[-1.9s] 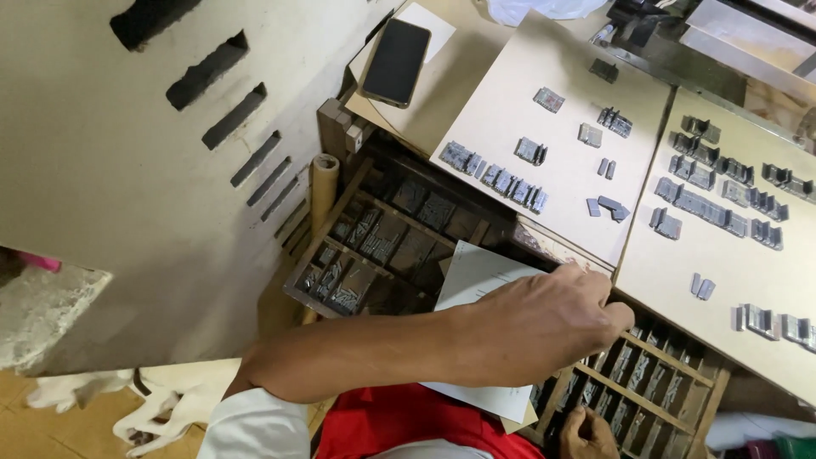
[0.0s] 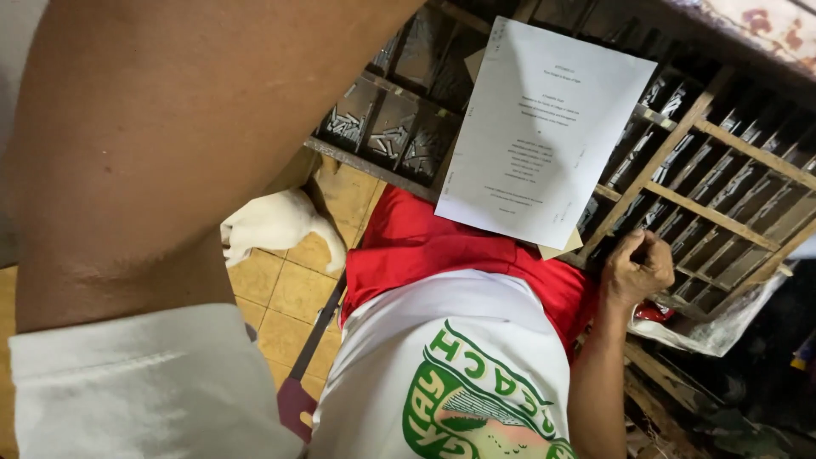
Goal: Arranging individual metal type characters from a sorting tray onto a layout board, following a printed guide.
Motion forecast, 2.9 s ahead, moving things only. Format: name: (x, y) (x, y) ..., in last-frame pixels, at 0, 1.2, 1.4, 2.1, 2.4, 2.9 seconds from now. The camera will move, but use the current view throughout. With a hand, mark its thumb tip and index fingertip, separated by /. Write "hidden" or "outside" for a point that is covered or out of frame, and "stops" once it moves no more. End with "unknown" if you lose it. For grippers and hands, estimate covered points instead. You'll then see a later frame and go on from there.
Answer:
right hand: (645, 234)/(637, 238) (652, 246)/(662, 244) (675, 292)/(679, 266) outside unknown

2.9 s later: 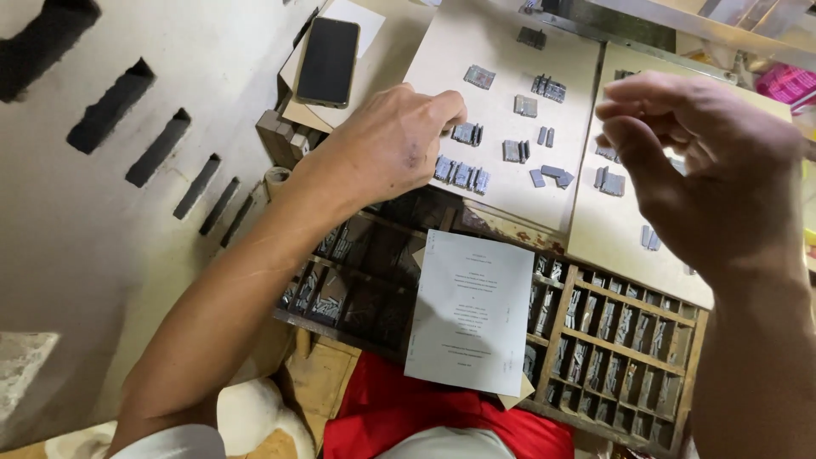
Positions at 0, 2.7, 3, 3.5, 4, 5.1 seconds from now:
left hand: (415, 128)/(456, 130) (421, 154)/(451, 156) (441, 134)/(463, 132) (308, 214)/(324, 198) (301, 282)/(307, 266) (307, 291)/(309, 273)
right hand: (607, 120)/(612, 100) (497, 117)/(522, 129) (518, 151)/(507, 88) (683, 174)/(683, 128) (727, 296)/(738, 235) (791, 238)/(801, 198)

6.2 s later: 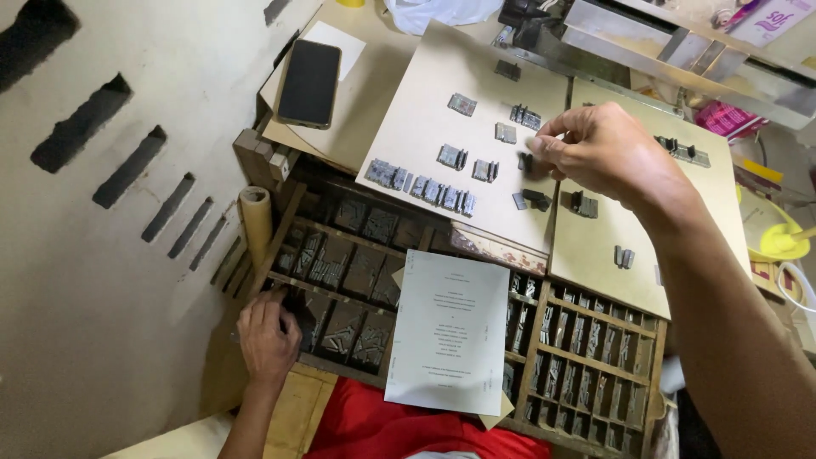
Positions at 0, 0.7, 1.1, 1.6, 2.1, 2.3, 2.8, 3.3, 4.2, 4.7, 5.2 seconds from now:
thin metal type piece: (530, 164) (530, 164) (530, 164) (530, 164) hidden hidden hidden (525, 165) (517, 181) (516, 182) (486, 237)
left hand: (281, 313)/(282, 292) (280, 313)/(284, 294) (281, 313)/(284, 295) (280, 314)/(285, 297) (281, 314)/(284, 294) (282, 312)/(284, 294) (280, 314)/(284, 295) (285, 309)/(286, 294) (354, 283)/(359, 269) (385, 283)/(400, 272) (513, 297)/(534, 264)
right hand: (525, 143)/(524, 157) (567, 146)/(555, 155) (547, 147)/(544, 162) (541, 153)/(535, 161) (525, 160)/(521, 157) (533, 164)/(527, 143) (527, 173)/(522, 144) (532, 171)/(521, 139) (534, 188)/(520, 139) (530, 185)/(520, 146) (543, 291)/(522, 213)

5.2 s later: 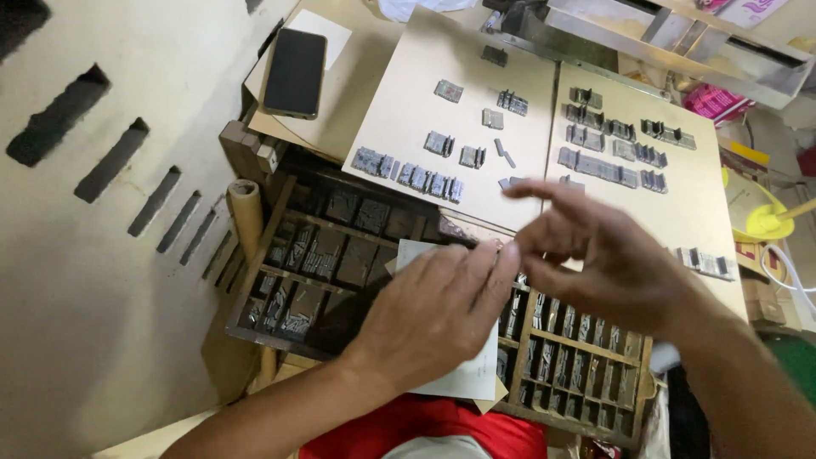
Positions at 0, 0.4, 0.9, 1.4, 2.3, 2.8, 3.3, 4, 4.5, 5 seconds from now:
thin metal type piece: (472, 223) (448, 269) (416, 267) (419, 272) (422, 271) (448, 317) (482, 322) stops
thin metal type piece: (509, 159) (509, 159) (509, 158) (508, 156) (486, 258) (473, 316) (488, 319) (491, 323) stops
left hand: (497, 282)/(515, 248) (453, 287)/(456, 269) (416, 279)/(410, 258) (421, 286)/(415, 262) (423, 282)/(417, 263) (445, 315)/(454, 306) (473, 317)/(489, 309) (477, 325)/(491, 318) stops
right hand: (528, 275)/(505, 198) (544, 188)/(541, 172) (519, 160)/(516, 139) (524, 154)/(516, 127) (537, 190)/(532, 174) (480, 328)/(484, 287) (497, 326)/(503, 286) (501, 331)/(508, 301) (499, 331)/(503, 310) (498, 333)/(504, 315)

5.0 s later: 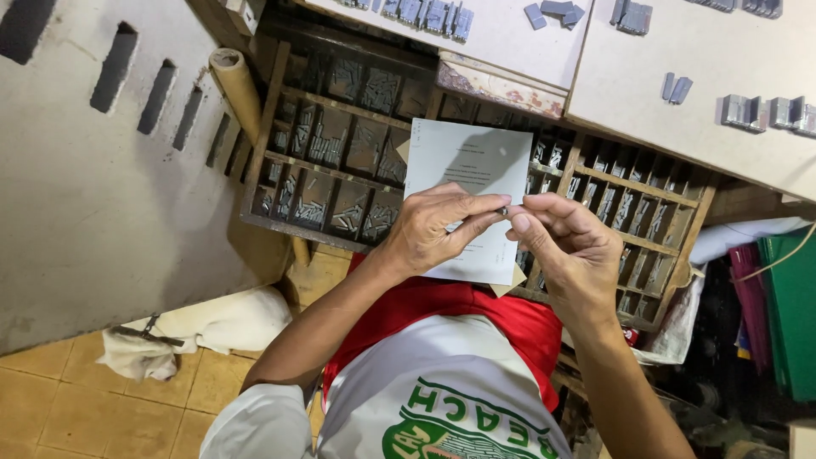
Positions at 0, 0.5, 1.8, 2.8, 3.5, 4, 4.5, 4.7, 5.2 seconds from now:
thin metal type piece: (502, 210) (507, 212) (526, 189) (520, 173) (527, 170) hidden hidden hidden hidden
thin metal type piece: (505, 212) (509, 213) (528, 190) (522, 174) (530, 171) hidden hidden hidden hidden
left hand: (496, 212)/(508, 199) (498, 215)/(511, 201) (516, 202)/(526, 177) (509, 180)/(511, 158) (513, 173)/(518, 152) (510, 177)/(523, 159) (496, 251)/(517, 244) (488, 281)/(504, 272) (485, 278)/(496, 277)
right hand: (516, 219)/(525, 198) (507, 225)/(517, 199) (532, 202)/(535, 185) (528, 176)/(539, 165) (535, 177)/(549, 166) (529, 175)/(539, 166) (529, 259)/(528, 257) (514, 296)/(509, 283) (488, 291)/(493, 279)

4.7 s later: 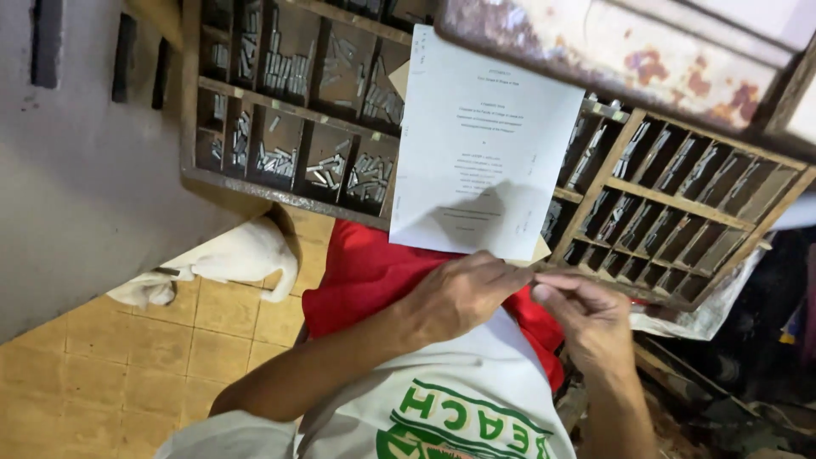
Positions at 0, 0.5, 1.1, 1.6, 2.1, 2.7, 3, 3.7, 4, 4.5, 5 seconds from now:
left hand: (512, 277)/(534, 271) (509, 274)/(524, 275) (523, 278)/(535, 269) stops
right hand: (542, 294)/(538, 277) (510, 285)/(518, 270) (525, 285)/(543, 266) (532, 288)/(547, 270) (533, 286)/(543, 271) (533, 287)/(542, 272) (535, 287)/(544, 274) (534, 287)/(544, 272) (534, 287)/(544, 272) (529, 288)/(532, 277) (522, 284)/(525, 276)

